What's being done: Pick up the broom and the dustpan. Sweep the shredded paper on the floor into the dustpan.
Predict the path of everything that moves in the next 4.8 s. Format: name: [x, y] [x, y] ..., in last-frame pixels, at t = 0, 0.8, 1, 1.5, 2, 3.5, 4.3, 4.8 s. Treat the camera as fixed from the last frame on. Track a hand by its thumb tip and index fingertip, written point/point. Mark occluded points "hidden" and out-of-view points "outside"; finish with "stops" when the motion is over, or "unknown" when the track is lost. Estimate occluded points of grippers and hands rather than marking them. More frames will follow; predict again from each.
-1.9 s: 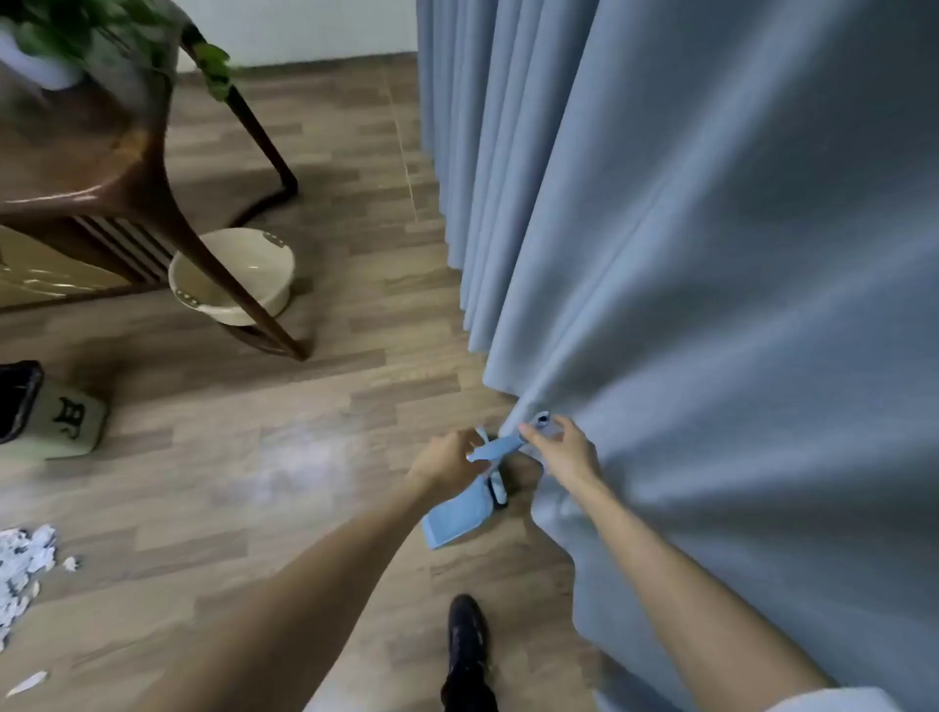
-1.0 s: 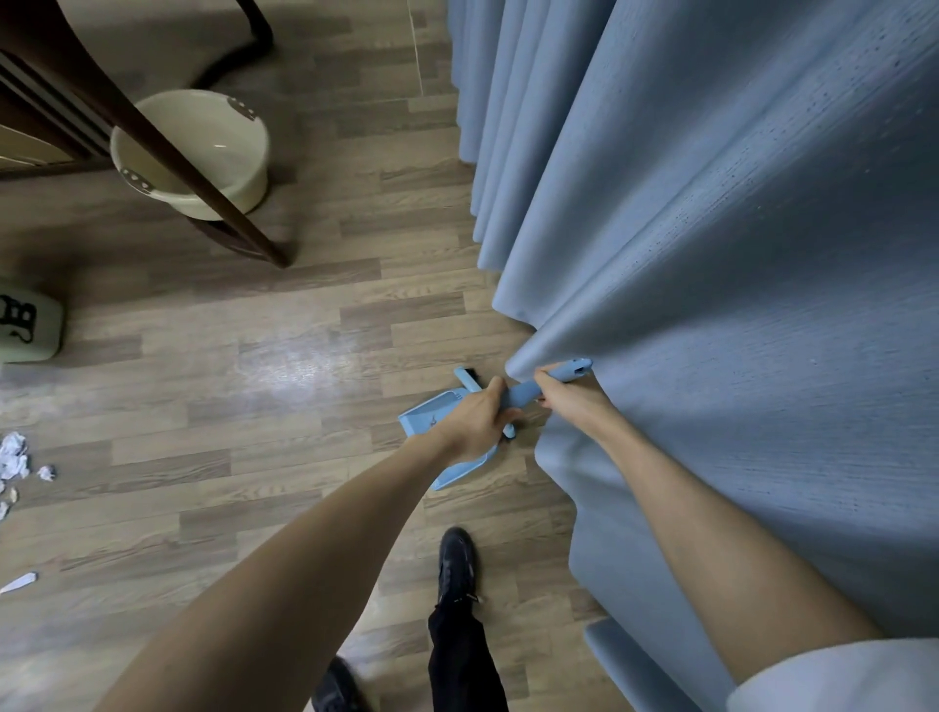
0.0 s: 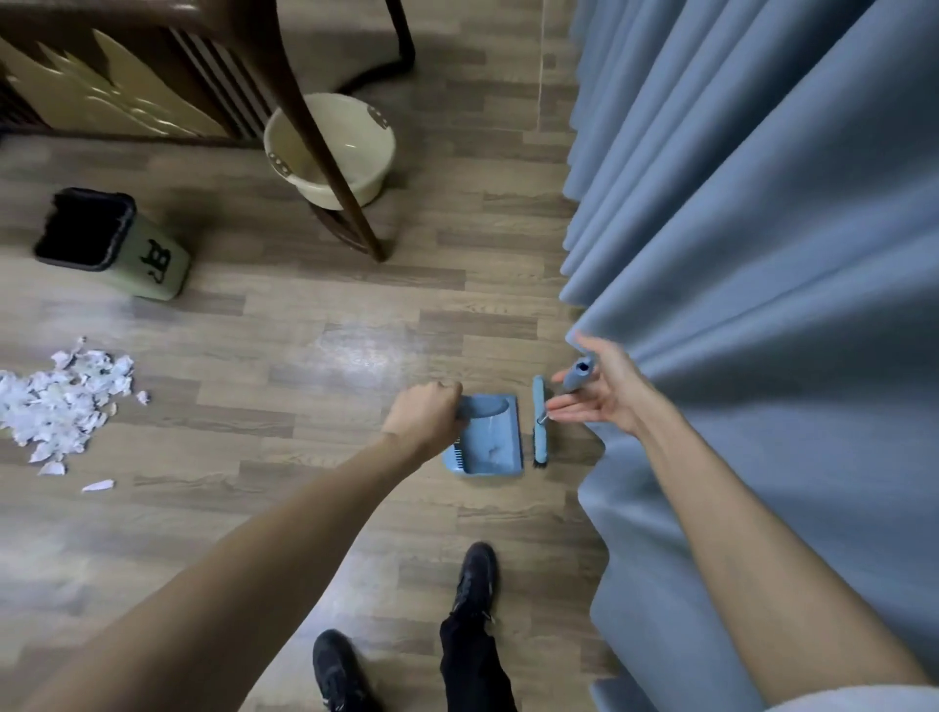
blue broom with metal handle: [560, 396] [55, 446] outside outside outside outside outside outside
blue long-handled dustpan: [483, 435] outside outside outside outside outside outside outside
pile of white shredded paper: [62, 401] [62, 401] [62, 401] [62, 401] [62, 401] outside outside outside
left hand: [456, 412]/[446, 404] outside outside outside outside outside outside outside
right hand: [563, 356]/[553, 387] [147, 464]/[156, 474] outside outside outside outside outside outside

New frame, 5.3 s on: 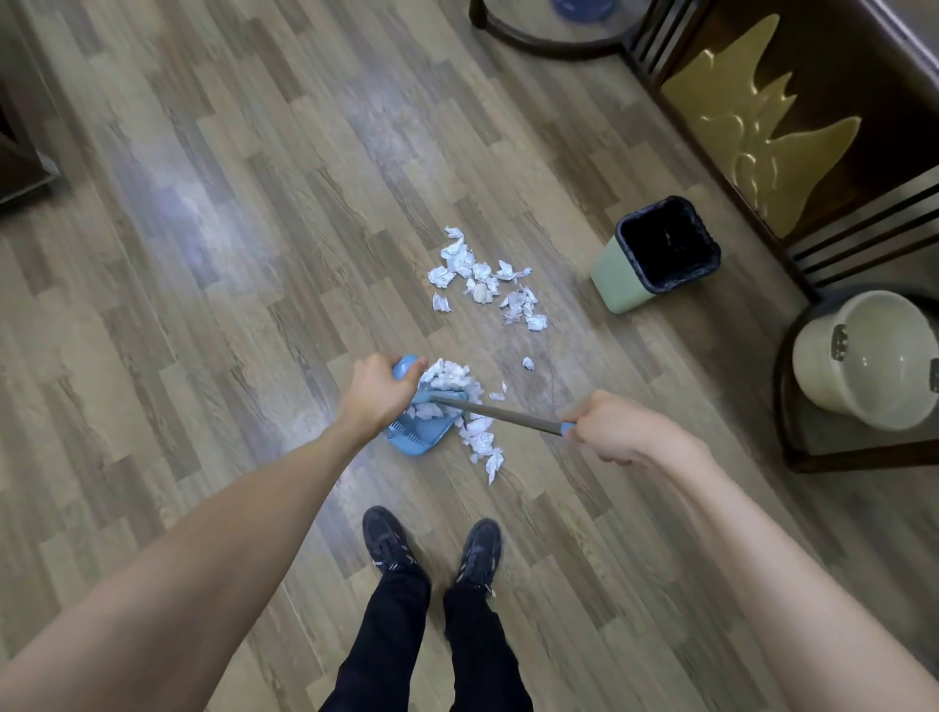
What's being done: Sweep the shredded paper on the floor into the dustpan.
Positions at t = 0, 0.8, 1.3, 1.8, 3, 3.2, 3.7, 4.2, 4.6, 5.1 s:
blue broom with metal handle: [491, 413] [519, 417] [557, 521] [469, 480] [457, 431] [460, 447] [504, 423] [435, 499] [413, 459] [394, 271]
blue long-handled dustpan: [421, 420] [391, 468] [416, 540] [385, 526] [409, 435] [401, 433] [385, 477] [382, 492] [366, 465] [326, 396]
pile of white shredded paper: [469, 352] [462, 378] [467, 390] [447, 383] [439, 396] [433, 418] [438, 414] [407, 450] [398, 432] [383, 394]
left hand: [419, 360]/[392, 387] [387, 417]/[353, 444] [431, 472]/[397, 496] [402, 465]/[367, 497] [395, 374]/[381, 409] [376, 377]/[365, 414] [382, 415]/[358, 450] [373, 421]/[345, 456] [342, 390]/[326, 429] [311, 326]/[295, 365]
right hand: [576, 429]/[581, 439] [573, 450]/[577, 444] [569, 549]/[558, 556] [494, 499]/[486, 507] [492, 466]/[502, 458] [506, 463]/[519, 457] [541, 461]/[534, 465] [468, 533]/[471, 529] [465, 481]/[468, 481] [447, 316]/[451, 332]

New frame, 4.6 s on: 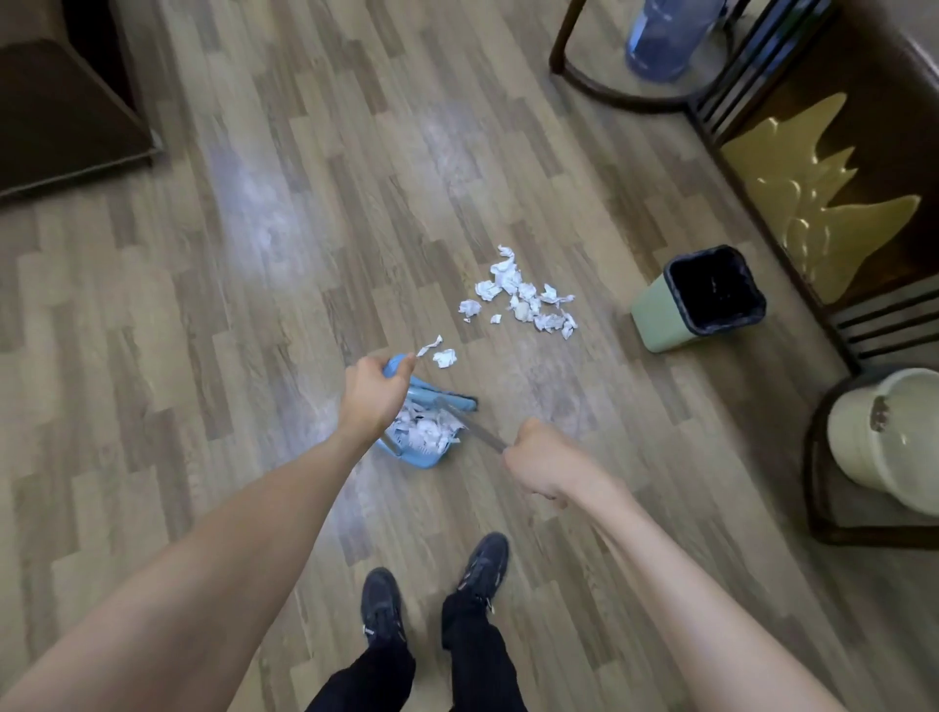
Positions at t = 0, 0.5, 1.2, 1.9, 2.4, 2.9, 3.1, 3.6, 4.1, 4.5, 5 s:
blue broom with metal handle: [469, 424] [476, 255] [504, 241] [514, 284] [576, 286] [484, 343] [485, 321] [468, 313] [431, 392] [417, 434] [501, 408]
blue long-handled dustpan: [420, 429] [393, 360] [403, 317] [418, 332] [435, 349] [423, 353] [409, 365] [383, 381] [384, 392] [377, 420] [377, 458]
pile of white shredded paper: [428, 426] [404, 353] [414, 325] [448, 314] [457, 336] [439, 344] [437, 346] [414, 362] [395, 390] [373, 425] [382, 461]
left hand: [409, 356]/[389, 389] [391, 295]/[371, 327] [411, 261]/[388, 282] [421, 287]/[400, 307] [440, 308]/[416, 326] [423, 310]/[398, 337] [417, 320]/[387, 342] [389, 335]/[360, 355] [387, 341]/[362, 365] [369, 365]/[343, 400] [382, 402]/[346, 432]
right hand: [517, 451]/[517, 454] [517, 303]/[520, 317] [527, 270]/[526, 271] [567, 309]/[570, 317] [601, 316]/[596, 318] [524, 363]/[521, 370] [527, 346]/[527, 352] [507, 354]/[507, 364] [459, 437]/[460, 440] [465, 466]/[471, 478] [525, 455]/[525, 462]

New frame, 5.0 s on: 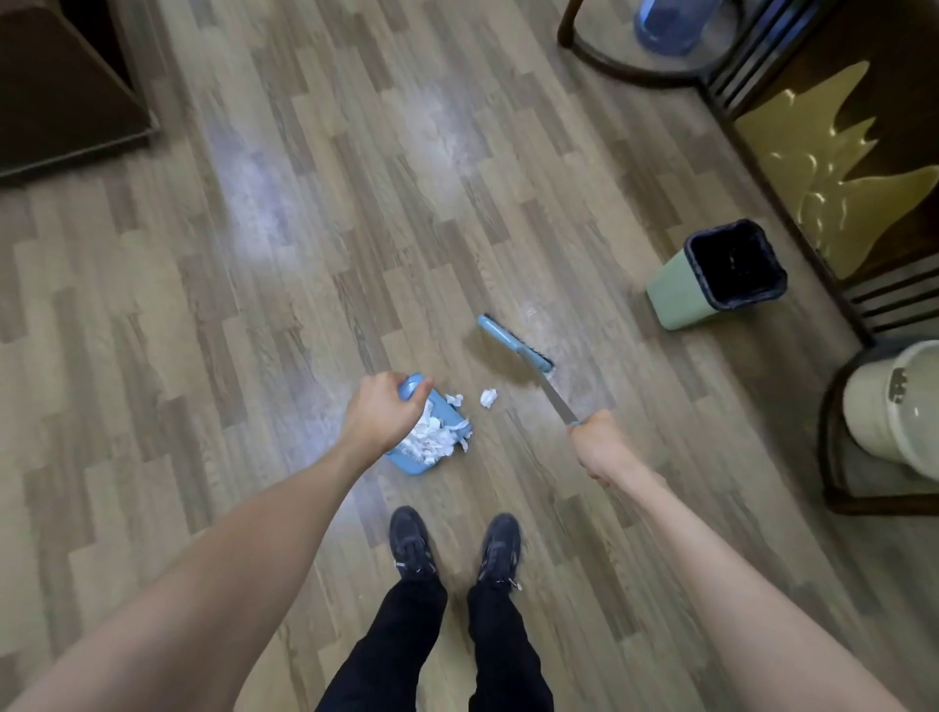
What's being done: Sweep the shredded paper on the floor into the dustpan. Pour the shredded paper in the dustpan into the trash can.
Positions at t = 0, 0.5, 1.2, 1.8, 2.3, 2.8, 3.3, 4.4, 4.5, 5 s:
blue broom with metal handle: [546, 383] [528, 396] [543, 426] [498, 507] [636, 376] outside outside outside outside outside
blue long-handled dustpan: [425, 436] [412, 455] [450, 504] [461, 503] [537, 369] [858, 91] outside outside stops
pile of white shredded paper: [431, 439] [416, 461] [454, 502] [458, 507] [541, 373] [869, 90] outside outside stops
left hand: [427, 379]/[393, 409] [406, 406]/[372, 440] [445, 436]/[417, 475] [439, 420]/[423, 459] [543, 271]/[510, 298] outside outside outside outside outside
right hand: [573, 430]/[574, 438] [566, 442]/[566, 450] [565, 472]/[559, 474] [546, 538]/[549, 539] [718, 396]/[735, 411] outside outside outside outside outside

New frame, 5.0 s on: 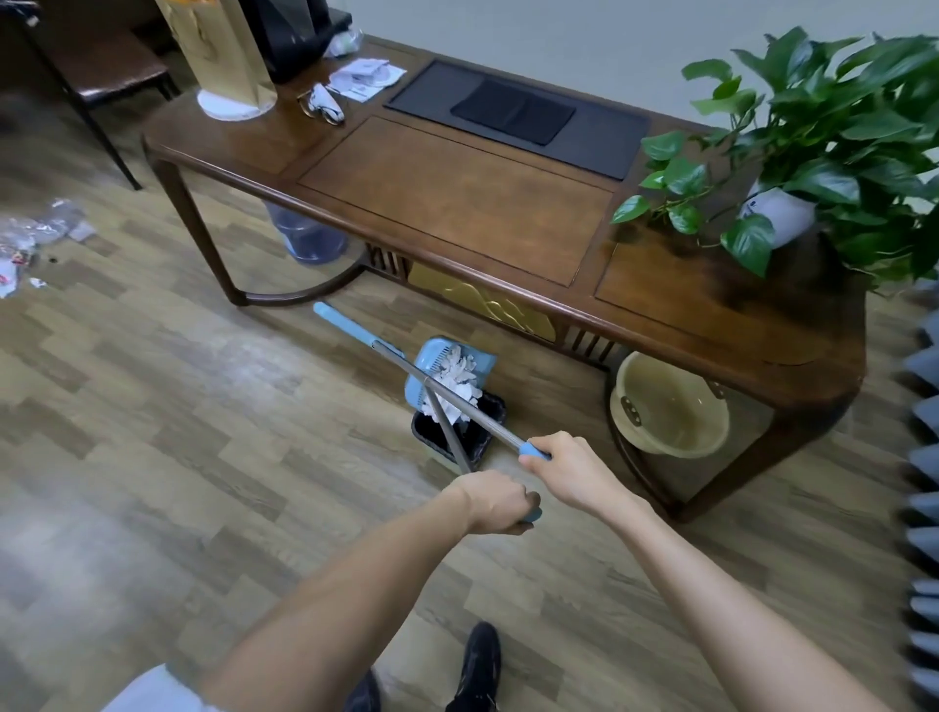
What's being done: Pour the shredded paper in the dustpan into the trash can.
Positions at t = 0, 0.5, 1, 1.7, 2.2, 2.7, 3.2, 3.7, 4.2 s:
blue broom with metal handle: [437, 388] [439, 387] [445, 386] [456, 375] [457, 377] [446, 370] [443, 373] stops
pile of white shredded paper: [453, 388] [443, 401] [450, 411] [460, 402] [457, 406] [465, 410] [457, 416] [459, 411] [462, 421]
left hand: [527, 516]/[515, 495] [523, 515]/[511, 494] [530, 526]/[521, 507] [543, 510]/[533, 490] [539, 515]/[529, 495] [544, 515]/[533, 496] [543, 517]/[533, 498] [540, 517]/[530, 502] [537, 527]/[528, 513]
right hand: [529, 457]/[552, 472] [523, 451]/[546, 460] [524, 451]/[545, 461] [535, 437]/[559, 447] [532, 440]/[551, 448] [525, 437]/[537, 454] [526, 444]/[544, 458] [523, 438]/[542, 437] [528, 445]/[544, 460]

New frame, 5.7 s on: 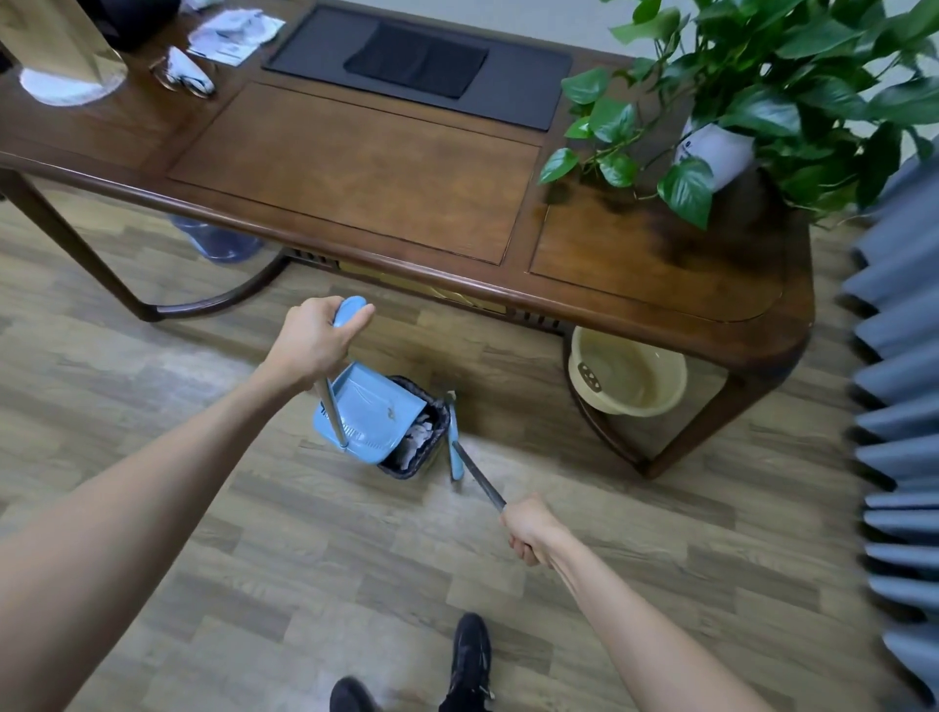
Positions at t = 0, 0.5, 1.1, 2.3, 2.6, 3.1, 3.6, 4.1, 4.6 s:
blue broom with metal handle: [475, 473] [451, 446] [469, 417] [499, 562] [503, 562] [471, 624] [458, 633] [401, 598] [387, 482]
blue long-handled dustpan: [365, 413] [346, 410] [350, 417] [337, 693] [391, 646] [404, 618] [378, 638] [291, 654] [244, 508]
left hand: [370, 306]/[339, 335] [370, 305]/[343, 336] [358, 296]/[341, 330] [376, 523]/[339, 555] [420, 551]/[386, 576] [422, 525]/[393, 548] [400, 531]/[363, 558] [276, 500]/[222, 540] [341, 588]/[310, 564]
right hand: [514, 519]/[511, 518] [493, 497]/[493, 504] [499, 452]/[500, 452] [528, 610]/[527, 602] [542, 613]/[543, 610] [517, 659]/[523, 654] [566, 624]/[580, 646] [580, 577]/[621, 614] [479, 560]/[477, 566]

